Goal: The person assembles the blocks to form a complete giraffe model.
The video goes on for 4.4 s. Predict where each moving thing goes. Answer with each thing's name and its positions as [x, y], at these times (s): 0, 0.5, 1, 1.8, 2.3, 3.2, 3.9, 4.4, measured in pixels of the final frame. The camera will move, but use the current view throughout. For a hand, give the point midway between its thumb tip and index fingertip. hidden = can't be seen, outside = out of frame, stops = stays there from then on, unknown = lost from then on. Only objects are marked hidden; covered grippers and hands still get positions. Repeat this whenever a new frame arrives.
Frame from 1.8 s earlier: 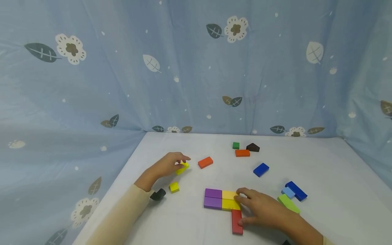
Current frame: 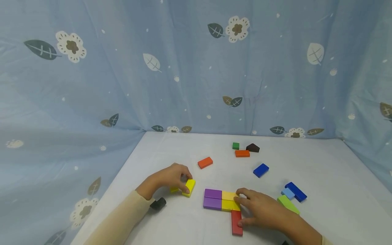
long yellow rectangular block: [189, 188] [191, 197] [192, 204] [197, 218] [199, 219] [202, 216] stops
left hand: [189, 188] [192, 198] [191, 205] [197, 220] [205, 216] [205, 218] [206, 216] [207, 211]

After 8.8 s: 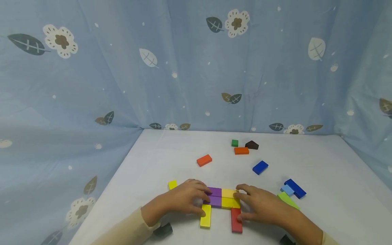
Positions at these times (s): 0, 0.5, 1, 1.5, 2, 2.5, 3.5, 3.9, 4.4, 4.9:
light blue square block: [287, 191] [287, 191] [287, 191] [287, 191] [285, 189] [281, 185] [257, 199] [250, 208] [243, 217] [238, 230]
right hand: [234, 212] [247, 199] [276, 190] [288, 193] [288, 192] [282, 189] [256, 205] [247, 214] [238, 224] [233, 239]

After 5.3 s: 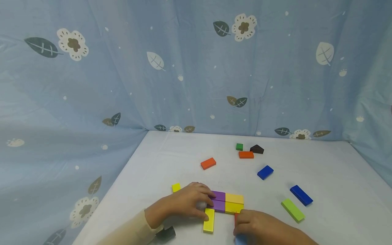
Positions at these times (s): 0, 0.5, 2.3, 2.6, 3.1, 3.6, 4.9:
right hand: outside outside [236, 229] [234, 227] [236, 228] stops

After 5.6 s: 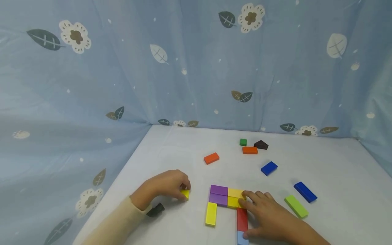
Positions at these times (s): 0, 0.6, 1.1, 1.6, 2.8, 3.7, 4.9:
small yellow square block: [186, 194] [197, 208] [207, 221] [208, 232] stops
left hand: [186, 199] [197, 213] [207, 226] [210, 237] [218, 220] stops

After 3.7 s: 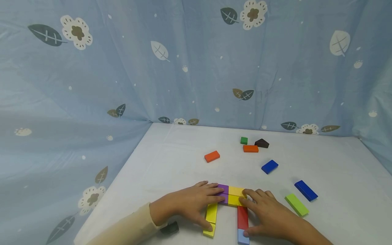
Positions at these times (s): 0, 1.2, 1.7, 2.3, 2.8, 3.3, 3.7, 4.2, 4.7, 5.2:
shorter dark blue rectangular block: [269, 167] [269, 167] [269, 167] [269, 167] [269, 167] [269, 167] [269, 167] [268, 168] [269, 170] [264, 179]
left hand: [220, 216] [220, 215] [220, 215] [212, 168] [212, 160] [219, 188] [216, 206] [214, 211] stops
right hand: [239, 221] [239, 223] [237, 222] [236, 218] [235, 219] [244, 201] [262, 176] [271, 170] [270, 174] [264, 184]

